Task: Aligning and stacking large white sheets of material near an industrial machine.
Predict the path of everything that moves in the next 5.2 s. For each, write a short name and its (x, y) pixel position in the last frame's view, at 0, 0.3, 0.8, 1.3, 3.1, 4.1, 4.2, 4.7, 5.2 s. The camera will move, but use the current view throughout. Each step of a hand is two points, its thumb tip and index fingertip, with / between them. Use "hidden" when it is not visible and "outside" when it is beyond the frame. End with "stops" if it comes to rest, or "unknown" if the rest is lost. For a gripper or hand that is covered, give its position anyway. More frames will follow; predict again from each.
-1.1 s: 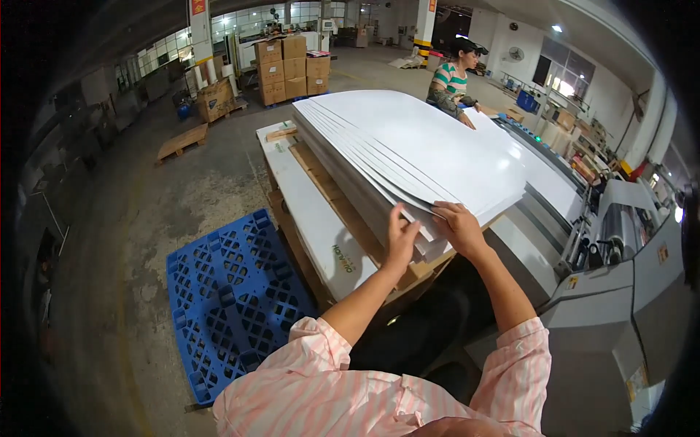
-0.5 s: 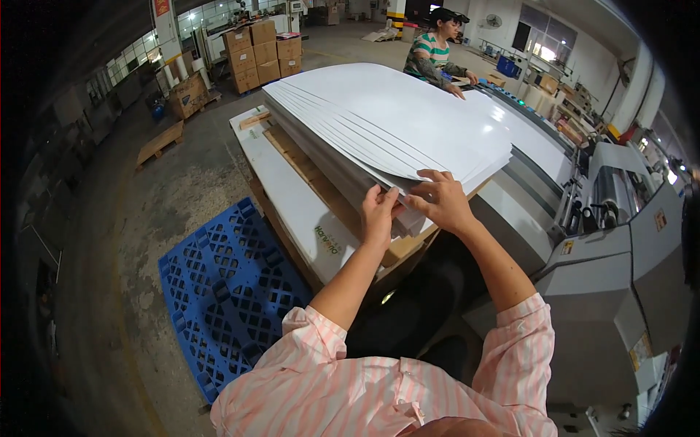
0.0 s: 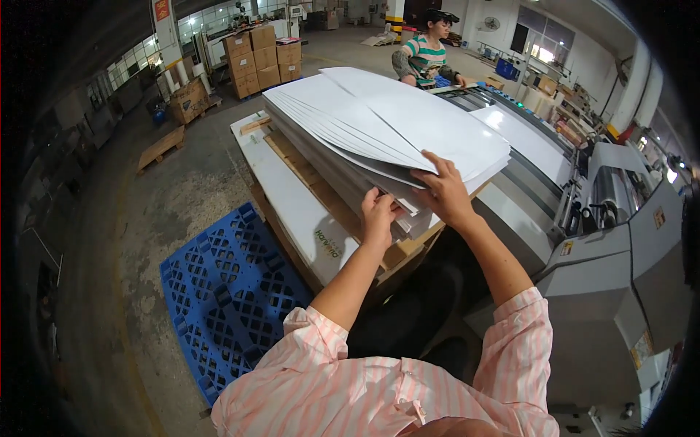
bunch of large white sheets: (388, 123) (387, 112) (389, 125) (387, 125) (371, 118) (379, 131) (377, 131) (429, 133) (436, 137)
left hand: (392, 193)/(392, 185) (395, 192)/(395, 189) (398, 193)/(402, 192) (405, 202)/(406, 196) (407, 200)/(410, 209) (404, 203)/(410, 202) (400, 204)/(407, 204) (386, 193)/(389, 193) (381, 182)/(381, 180)
right hand: (423, 185)/(421, 173) (435, 140)/(432, 144) (412, 198)/(411, 184) (420, 181)/(418, 176) (433, 145)/(429, 154) (420, 205)/(420, 194) (415, 216)/(416, 203) (385, 298)/(391, 297) (378, 320)/(381, 317)

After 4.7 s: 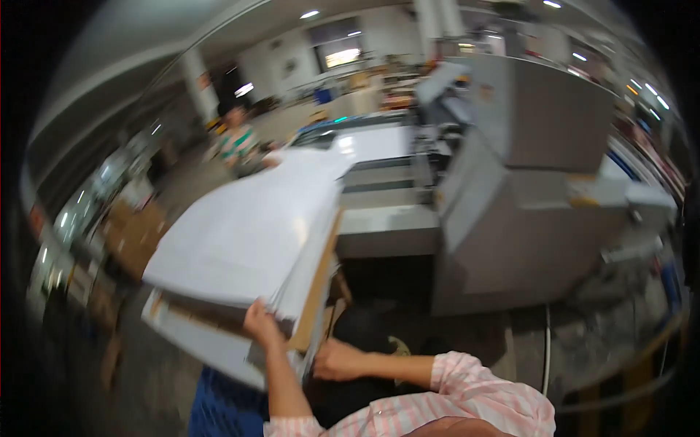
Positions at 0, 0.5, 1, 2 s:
left hand: (257, 302)/(261, 299) (246, 298)/(248, 295) (243, 285)/(246, 286) (240, 289)/(240, 288)
right hand: (321, 376)/(326, 371) (330, 394)/(332, 390) (334, 399)/(336, 396) (340, 405)/(341, 399)

